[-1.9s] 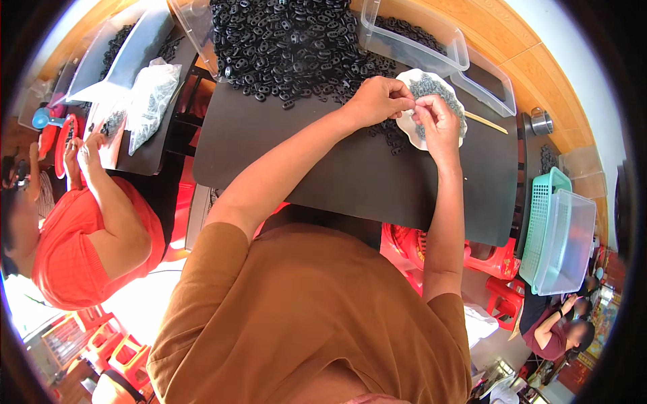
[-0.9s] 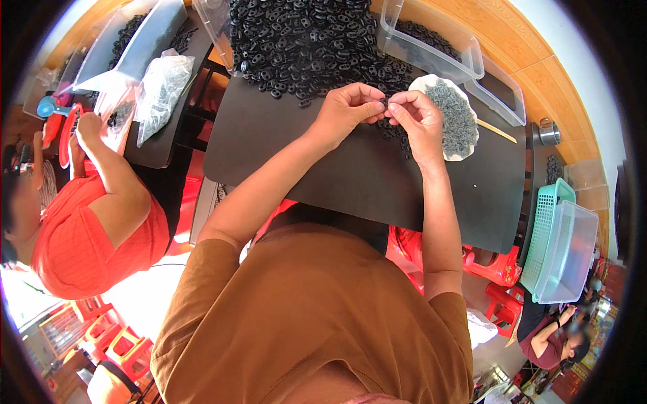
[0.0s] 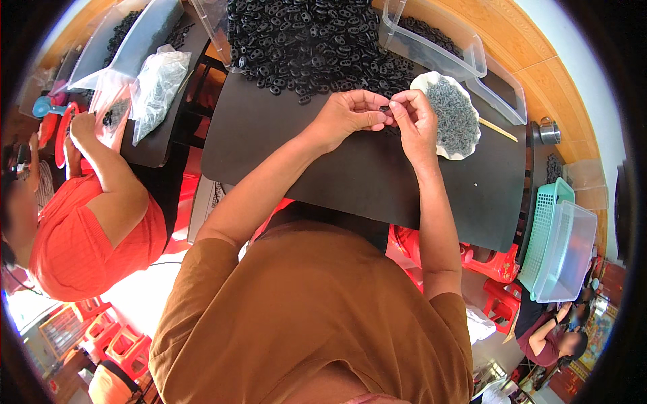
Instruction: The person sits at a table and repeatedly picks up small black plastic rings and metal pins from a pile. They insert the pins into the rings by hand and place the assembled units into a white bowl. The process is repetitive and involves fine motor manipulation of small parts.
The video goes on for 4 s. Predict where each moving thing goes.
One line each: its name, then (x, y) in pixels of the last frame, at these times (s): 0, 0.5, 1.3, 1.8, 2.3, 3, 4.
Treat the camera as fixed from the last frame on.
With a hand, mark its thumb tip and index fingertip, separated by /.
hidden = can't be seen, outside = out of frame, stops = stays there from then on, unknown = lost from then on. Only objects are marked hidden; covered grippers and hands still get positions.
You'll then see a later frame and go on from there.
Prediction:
small black plastic ring: (385, 108) (381, 104) (382, 112) (382, 111) (382, 117) (385, 113) (366, 118)
left hand: (384, 114)/(386, 107) (378, 104)/(380, 107) (379, 114)/(379, 116) (380, 115)/(379, 117) (380, 121)/(378, 124) (379, 114)/(378, 116) (355, 126)/(356, 118)
right hand: (392, 101)/(393, 102) (392, 105)/(392, 104) (388, 114)/(390, 111) (389, 115)/(391, 112) (388, 118)/(387, 116) (392, 113)/(392, 110) (371, 118)/(374, 117)

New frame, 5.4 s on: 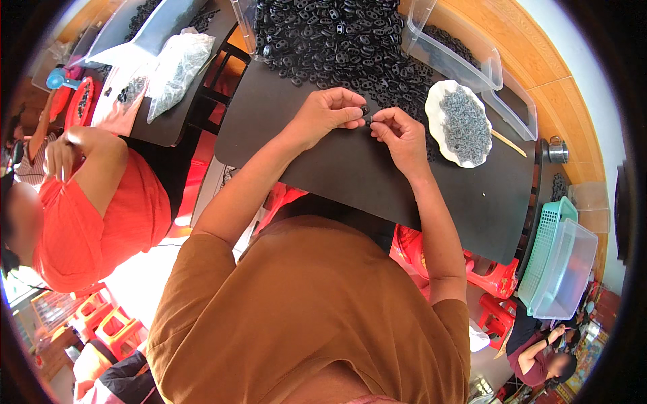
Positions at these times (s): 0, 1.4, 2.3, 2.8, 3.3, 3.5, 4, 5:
black oval plastic piece: (364, 109) (366, 122) (366, 126) (365, 130) (412, 96) hidden hidden hidden
left hand: (359, 111)/(362, 103) (359, 122)/(366, 116) (361, 126)/(363, 122) (361, 128)/(363, 124) (345, 128)/(351, 122) (338, 124)/(346, 117) (249, 81)/(245, 67) (300, 96)/(284, 68)
right hand: (372, 125)/(374, 120) (369, 128)/(373, 120) (371, 129)/(374, 127) (372, 131)/(374, 131) (418, 103)/(415, 94) (472, 53)/(469, 45) (470, 45)/(470, 40) (472, 37)/(476, 30)

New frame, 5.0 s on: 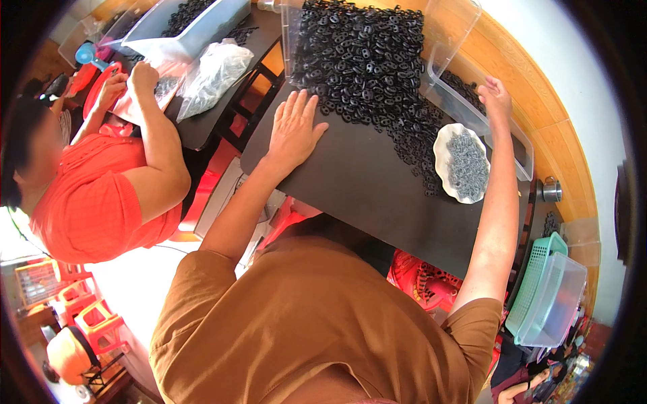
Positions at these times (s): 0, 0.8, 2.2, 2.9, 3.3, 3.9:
left hand: (323, 124)/(312, 96) (313, 116)/(307, 92) (314, 117)/(304, 91) (330, 155)/(335, 137) (321, 124)/(324, 114) (321, 110)/(322, 107)
right hand: (481, 83)/(485, 76) (487, 138)/(488, 129) (467, 158)/(467, 151) (456, 162)/(460, 154) (452, 162)/(454, 161) (461, 158)/(464, 158)

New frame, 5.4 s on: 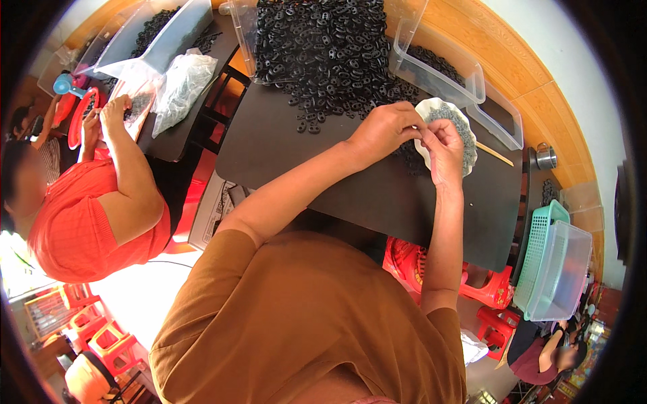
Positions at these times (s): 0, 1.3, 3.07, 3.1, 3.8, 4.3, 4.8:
left hand: (418, 136)/(423, 128) (432, 114)/(427, 121) (396, 140)/(393, 143) (391, 146)/(387, 148) (299, 117)/(300, 110) (295, 116)/(295, 110) (345, 133)/(345, 129)
right hand: (422, 130)/(428, 128) (437, 129)/(441, 124) (408, 134)/(411, 131) (406, 135)/(410, 133) (393, 142)/(393, 139) (397, 140)/(399, 135) (403, 137)/(403, 133)

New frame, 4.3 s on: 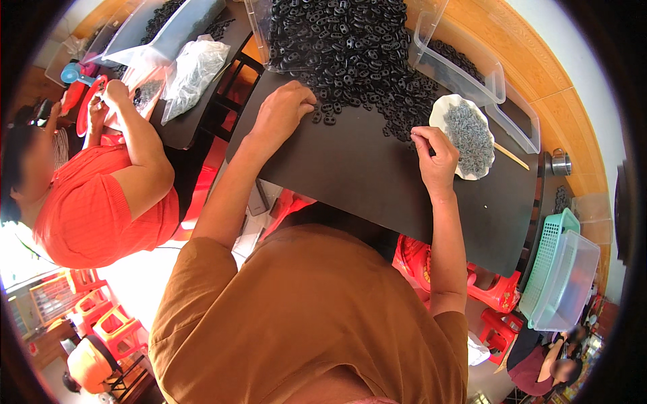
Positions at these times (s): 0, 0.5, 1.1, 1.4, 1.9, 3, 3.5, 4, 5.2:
small black plastic ring: hidden hidden (374, 134) (376, 138) (397, 124) (398, 129) (396, 126) (397, 128) (397, 132)
left hand: (310, 106)/(310, 99) (362, 126)/(361, 122) (369, 119)/(370, 112) (372, 136)/(373, 128) (394, 129)/(391, 124) (393, 131)/(396, 122) (391, 123)/(392, 123) (392, 127)/(392, 127) (393, 130)/(392, 128)
right hand: (414, 135)/(417, 130) (421, 133)/(421, 129) (424, 131)/(426, 127) (423, 131)/(426, 127) (400, 129)/(401, 128) (400, 129)/(401, 128) (407, 128)/(408, 126) (403, 132)/(406, 129) (400, 136)/(403, 127)

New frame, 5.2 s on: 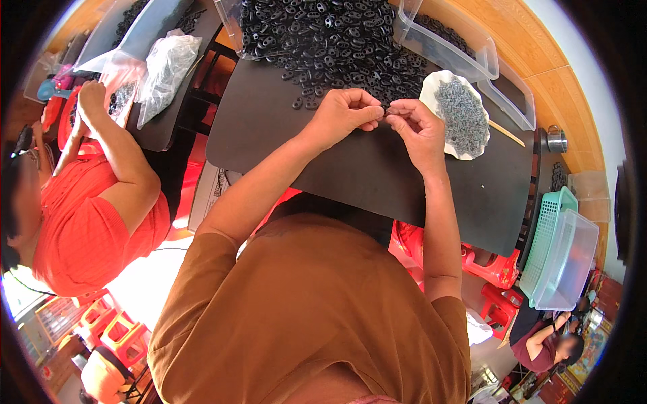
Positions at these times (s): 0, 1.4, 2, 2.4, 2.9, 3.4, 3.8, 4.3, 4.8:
small black plastic ring: (385, 113) (386, 111) (363, 129) (365, 124) (356, 126) stops
black oval plastic piece: (297, 104) (297, 104) (291, 97) (288, 93) (352, 112) (357, 118) (357, 120) stops
left hand: (381, 111)/(379, 109) (380, 115)/(384, 115) (292, 103)/(296, 91) (285, 100)/(287, 89) (343, 111)/(349, 103) (350, 118)/(356, 112) (348, 120)/(354, 114) (349, 122)/(353, 116) (349, 125)/(353, 120)
right hand: (389, 117)/(392, 108) (388, 114)/(390, 111) (365, 130)/(365, 125) (366, 128)/(366, 123) (358, 129)/(364, 116) stops

